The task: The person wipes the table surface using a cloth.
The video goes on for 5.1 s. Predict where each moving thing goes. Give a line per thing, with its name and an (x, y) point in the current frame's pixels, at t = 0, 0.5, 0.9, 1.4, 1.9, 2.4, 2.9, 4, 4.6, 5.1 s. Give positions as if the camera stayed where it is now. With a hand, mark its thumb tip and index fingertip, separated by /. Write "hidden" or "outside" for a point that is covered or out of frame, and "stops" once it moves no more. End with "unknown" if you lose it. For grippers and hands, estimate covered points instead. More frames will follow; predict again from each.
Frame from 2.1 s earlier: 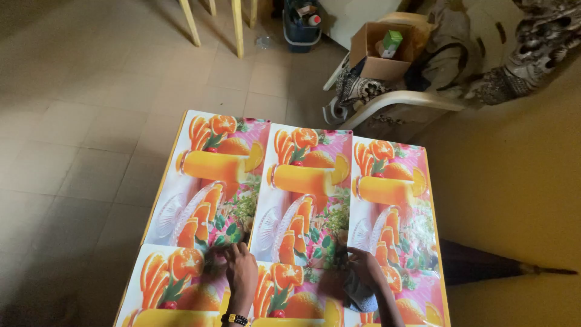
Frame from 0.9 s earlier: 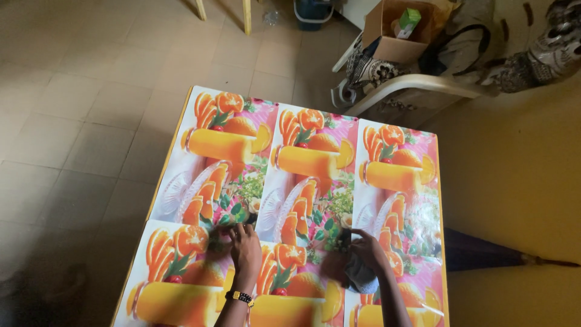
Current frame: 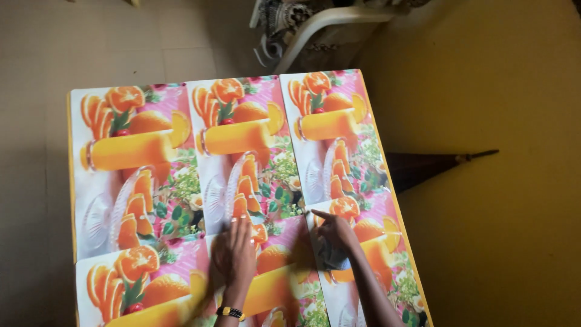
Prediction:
blue cloth: (330, 253) (319, 250) (312, 243) (310, 235) (321, 240) (371, 233) (336, 278) outside outside outside
left hand: (251, 243)/(249, 220) (278, 222)/(268, 197) (271, 219)/(256, 195) (272, 219)/(256, 194) (273, 216)/(258, 194) (308, 209)/(297, 183) (271, 246)/(264, 225) (246, 318)/(234, 294) (248, 319)/(235, 293) (252, 318)/(241, 292)
right hand: (321, 233)/(315, 211) (307, 228)/(305, 202) (306, 215)/(301, 200) (304, 207)/(302, 194) (314, 214)/(314, 196) (344, 215)/(339, 190) (318, 257)/(317, 228) (298, 303)/(300, 274) (306, 303)/(302, 275) (313, 315)/(316, 280)

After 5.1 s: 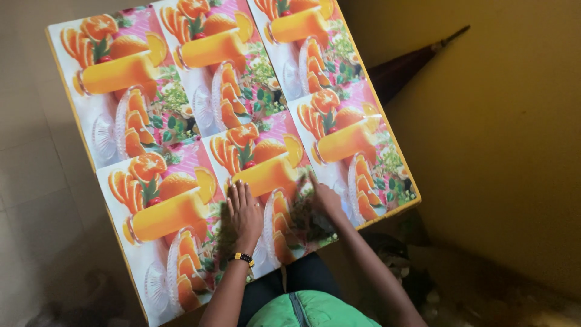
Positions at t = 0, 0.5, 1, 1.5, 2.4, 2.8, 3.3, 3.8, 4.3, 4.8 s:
blue cloth: (327, 216) (379, 237) (373, 235) (372, 233) (371, 234) (372, 235) (373, 234) (375, 237) (361, 235) (339, 205)
orange juice print placemat: (351, 153) (350, 140) (349, 140) (349, 140) (350, 139) (352, 141) (352, 139) (353, 136) (362, 138) (362, 138)
left hand: (259, 204)/(244, 184) (319, 218)/(318, 191) (325, 220)/(322, 191) (325, 220)/(322, 190) (323, 220)/(322, 190) (311, 192)/(299, 162) (313, 193)/(301, 163) (315, 191)/(303, 161) (327, 198)/(323, 170) (329, 200)/(326, 171)
right hand: (313, 198)/(311, 171) (340, 220)/(360, 200) (330, 219)/(355, 203) (334, 215)/(353, 204) (339, 212)/(345, 210) (342, 211)/(346, 211) (343, 211)/(347, 210) (342, 213)/(347, 210) (359, 212)/(363, 201) (343, 220)/(341, 199)

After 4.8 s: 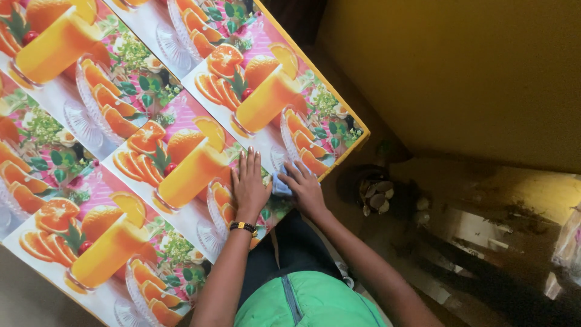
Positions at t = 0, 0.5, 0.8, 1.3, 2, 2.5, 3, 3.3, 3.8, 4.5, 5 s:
blue cloth: (282, 183) (285, 162) (342, 124) (335, 112) (264, 132) (253, 131) (245, 97) (255, 53) (227, 45) (244, 57) (202, 98)
left hand: (272, 179)/(256, 151) (274, 185)/(257, 153) (277, 184)/(258, 154) (277, 183)/(257, 155) (277, 184)/(258, 156) (273, 173)/(260, 158) (261, 155)/(245, 147) (260, 150)/(236, 137) (261, 151)/(236, 132) (260, 145)/(234, 125) (258, 153)/(249, 145)
right hand: (291, 196)/(281, 176) (290, 176)/(285, 155) (332, 136)/(344, 118) (330, 122)/(343, 104) (275, 141)/(267, 123) (262, 131)/(257, 120) (251, 94)/(244, 89) (256, 56)/(257, 49) (235, 62)/(229, 38) (254, 69)/(242, 50) (212, 105)/(197, 92)

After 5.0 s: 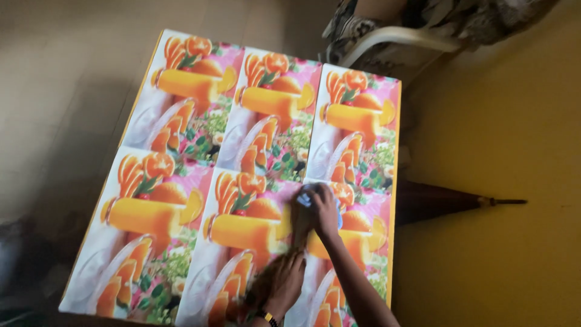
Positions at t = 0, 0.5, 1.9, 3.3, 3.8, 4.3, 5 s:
blue cloth: (309, 198) (286, 238) (311, 309) outside outside outside outside
left hand: (302, 267)/(302, 254) (261, 286)/(263, 280) (276, 297)/(291, 289) (285, 319)/(284, 309) stops
right hand: (308, 207)/(309, 193) (289, 243)/(288, 232) outside/(313, 314) outside outside outside outside

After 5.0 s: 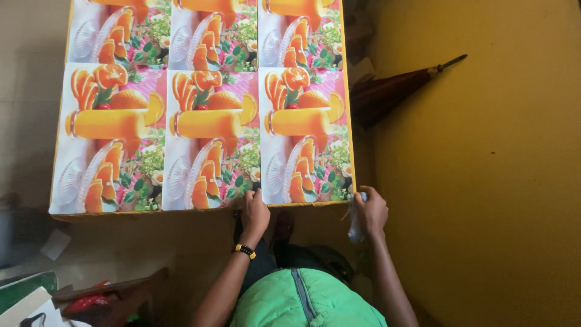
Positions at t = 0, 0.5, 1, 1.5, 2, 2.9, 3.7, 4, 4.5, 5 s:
blue cloth: (356, 221) (315, 170) (320, 143) (356, 137) (358, 152) (313, 144) (320, 134) stops
orange juice print placemat: (305, 134) (303, 137) (303, 137) (303, 137) (303, 137) (303, 137) (303, 137) (303, 137) (302, 151) (294, 140)
orange juice print placemat: (300, 23) (300, 23) (300, 23) (300, 23) (300, 23) (300, 23) (300, 23) (300, 23) (303, 12) (299, 7)
left hand: (262, 199)/(259, 190) (262, 192)/(267, 183) (265, 185)/(268, 185) (271, 168)/(270, 175) (323, 151)/(326, 149) (311, 151)/(299, 151) (300, 131)/(288, 127) (278, 120)/(267, 112) (264, 101)/(259, 94) (263, 97)/(258, 89)
right hand: (357, 193)/(362, 188) (305, 178)/(314, 156) (311, 149)/(318, 131) (355, 150)/(353, 130) (361, 139)/(352, 132) (314, 139)/(298, 125) (305, 94)/(296, 91) (285, 86)/(275, 82) (270, 87)/(263, 84) (268, 84)/(258, 82)

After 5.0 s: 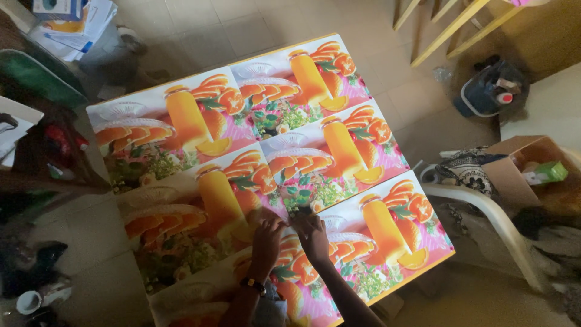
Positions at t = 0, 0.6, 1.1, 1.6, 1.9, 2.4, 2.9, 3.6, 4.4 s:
orange juice print placemat: (241, 291) (239, 294) (240, 297) (245, 303) (247, 301) (244, 309) (250, 308) (252, 303) (241, 302)
left hand: (279, 234)/(285, 227) (281, 222)/(282, 220) (281, 227)/(282, 224) (258, 237)/(252, 234) (245, 239)/(240, 236) (233, 249)/(229, 245) (202, 259)/(198, 256) (199, 263)/(196, 258) (243, 250)/(244, 245)
right hand: (299, 231)/(296, 220) (298, 228)/(300, 218) (299, 227)/(298, 219) (298, 222)/(296, 215) (292, 225)/(293, 217) (259, 242)/(259, 234) (264, 239)/(262, 232) (266, 238)/(266, 233) (292, 244)/(289, 240)

